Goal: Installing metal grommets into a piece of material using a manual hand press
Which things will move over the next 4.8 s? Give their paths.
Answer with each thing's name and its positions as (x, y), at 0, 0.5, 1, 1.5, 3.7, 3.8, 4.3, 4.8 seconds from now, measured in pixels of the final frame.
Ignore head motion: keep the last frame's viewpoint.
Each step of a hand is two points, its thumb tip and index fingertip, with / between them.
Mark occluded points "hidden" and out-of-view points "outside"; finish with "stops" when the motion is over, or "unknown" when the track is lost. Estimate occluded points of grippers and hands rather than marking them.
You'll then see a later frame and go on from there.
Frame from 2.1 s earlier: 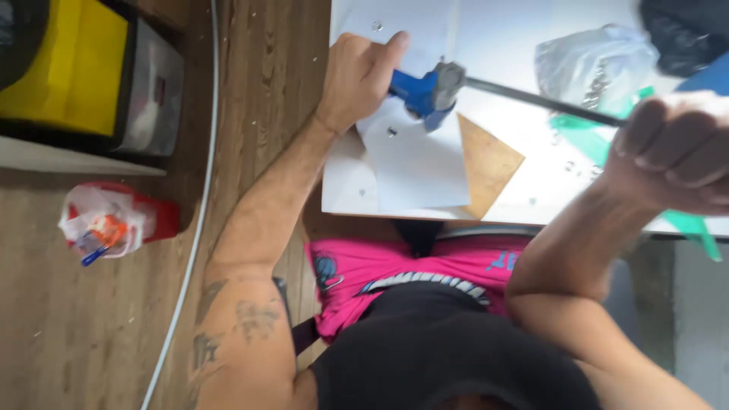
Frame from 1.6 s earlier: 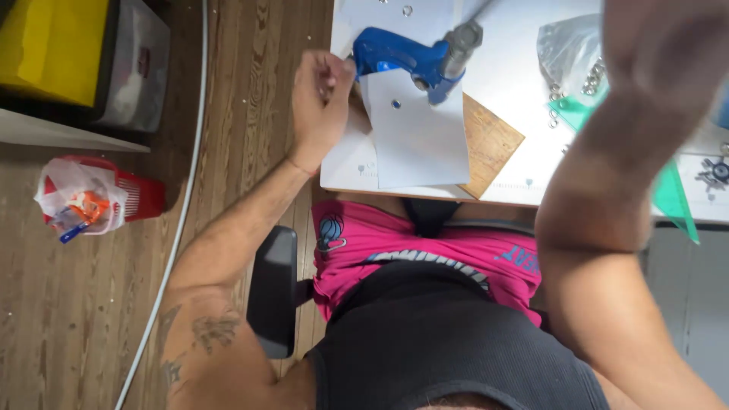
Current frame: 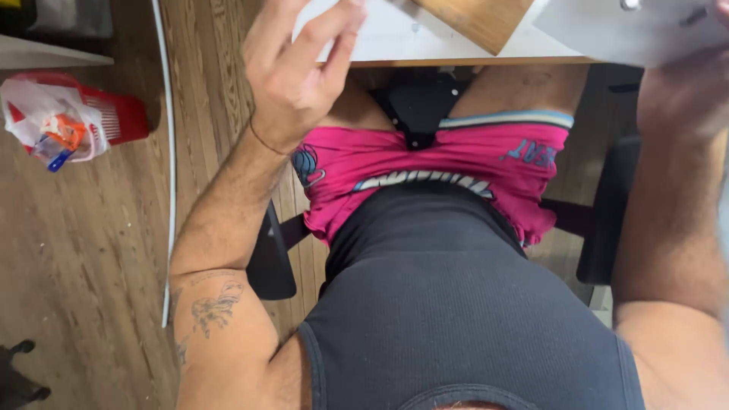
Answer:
white sheet with two metal grommets: (627, 25) (419, 117) (438, 73) (494, 35) hidden hidden hidden hidden
left hand: (358, 16)/(352, 7) (383, 127)/(393, 106) (380, 97)/(391, 49) (431, 15)/(453, 2) outside outside outside (429, 9)/outside
right hand: (708, 12)/(706, 11) (471, 93)/(450, 87) (486, 69)/(471, 31) outside unknown

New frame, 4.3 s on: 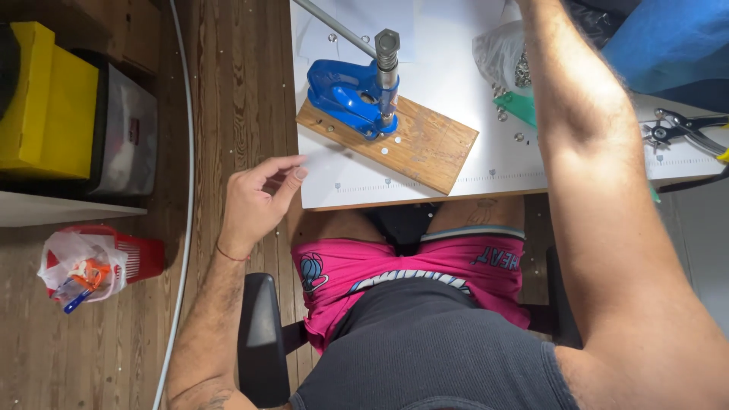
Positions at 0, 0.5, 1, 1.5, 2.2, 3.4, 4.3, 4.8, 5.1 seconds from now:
white paper sheet: hidden (481, 73) (440, 123) (415, 119) (415, 117) (397, 120) (409, 107) (412, 104) (418, 105)
left hand: (305, 170)/(306, 160) (377, 178)/(378, 171) (369, 152)/(362, 134) (389, 132)/(379, 114) (392, 130)/(384, 116) (399, 128)/(388, 115) (393, 129)/(383, 117) (399, 129)/(384, 122) (402, 131)/(390, 120)

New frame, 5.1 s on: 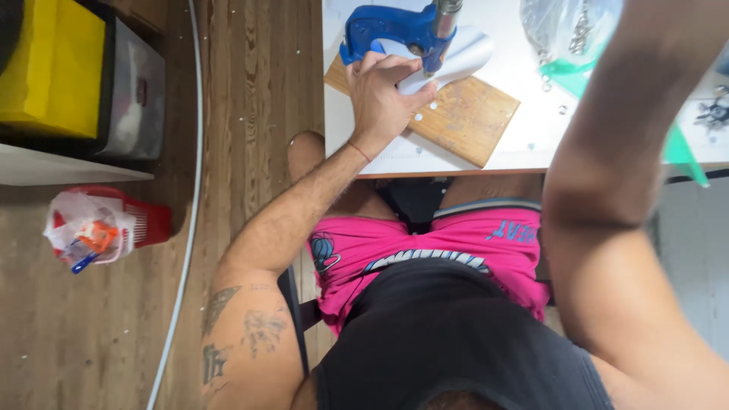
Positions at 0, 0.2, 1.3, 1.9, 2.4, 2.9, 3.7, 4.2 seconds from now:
white paper sheet: (456, 57) (440, 63) (442, 79) (427, 94) (344, 207) (337, 196) (297, 136) (429, 117)
metal press lever with blue grip: hidden (536, 8) outside outside outside outside outside hidden
left hand: (435, 85)/(423, 73) (425, 87)/(413, 76) (412, 96)/(376, 95) (380, 91)/(368, 77) (329, 159)/(335, 138) (313, 181)/(309, 162) (242, 144)/(239, 140) (377, 137)/(359, 93)

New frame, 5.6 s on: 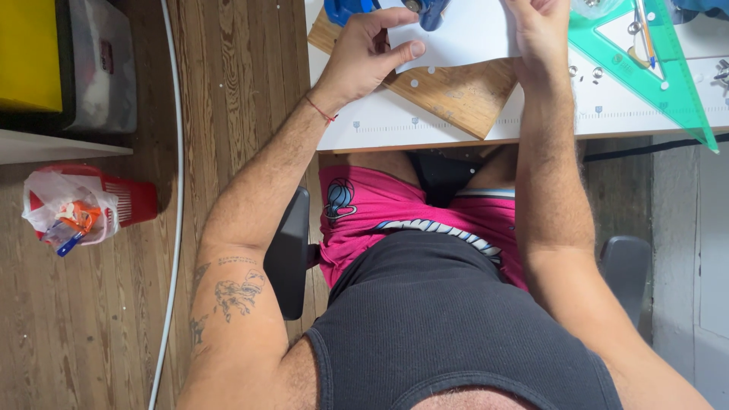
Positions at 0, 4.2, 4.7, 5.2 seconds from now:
white paper sheet: (458, 32) outside outside (460, 38)
left hand: (422, 46)/(418, 19) outside/(386, 6) outside (419, 65)/(387, 69)

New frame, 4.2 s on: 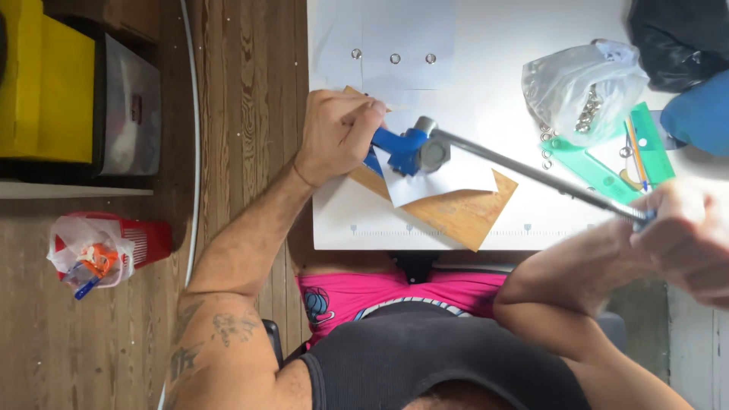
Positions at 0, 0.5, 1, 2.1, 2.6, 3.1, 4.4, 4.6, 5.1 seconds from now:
white paper sheet: (439, 177) (439, 177) (444, 176) (446, 275) (422, 264) (422, 269) (381, 250) (390, 256) (443, 289)
metal press lever with blue grip: hidden (561, 132) (340, 18) stops
small metal grommet ring: hidden hidden hidden (609, 183) (609, 183) (606, 178) (434, 150) (431, 154) hidden
left hand: (381, 101)/(376, 135) (365, 133)/(353, 133) (409, 183)/(379, 182) (427, 257)/(416, 240) (403, 248)/(394, 246) (402, 260)/(385, 264) (358, 248)/(346, 239) (367, 255)/(349, 249) (437, 259)/(427, 248)

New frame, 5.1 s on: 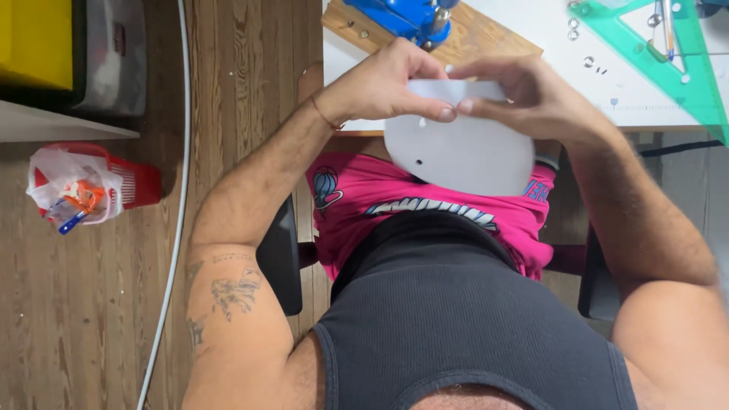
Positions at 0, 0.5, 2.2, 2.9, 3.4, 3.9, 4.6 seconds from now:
white paper sheet: (459, 139) (477, 107) (438, 57) (447, 43) (447, 44) (453, 35) (452, 33)
left hand: (452, 117)/(441, 109) (426, 136)/(427, 164) outside (449, 18)/(419, 23) (442, 16)/(428, 16) (440, 15)/outside (439, 16)/outside
right hand: (458, 112)/(445, 83) (539, 108)/(494, 46) outside/(456, 9) unknown

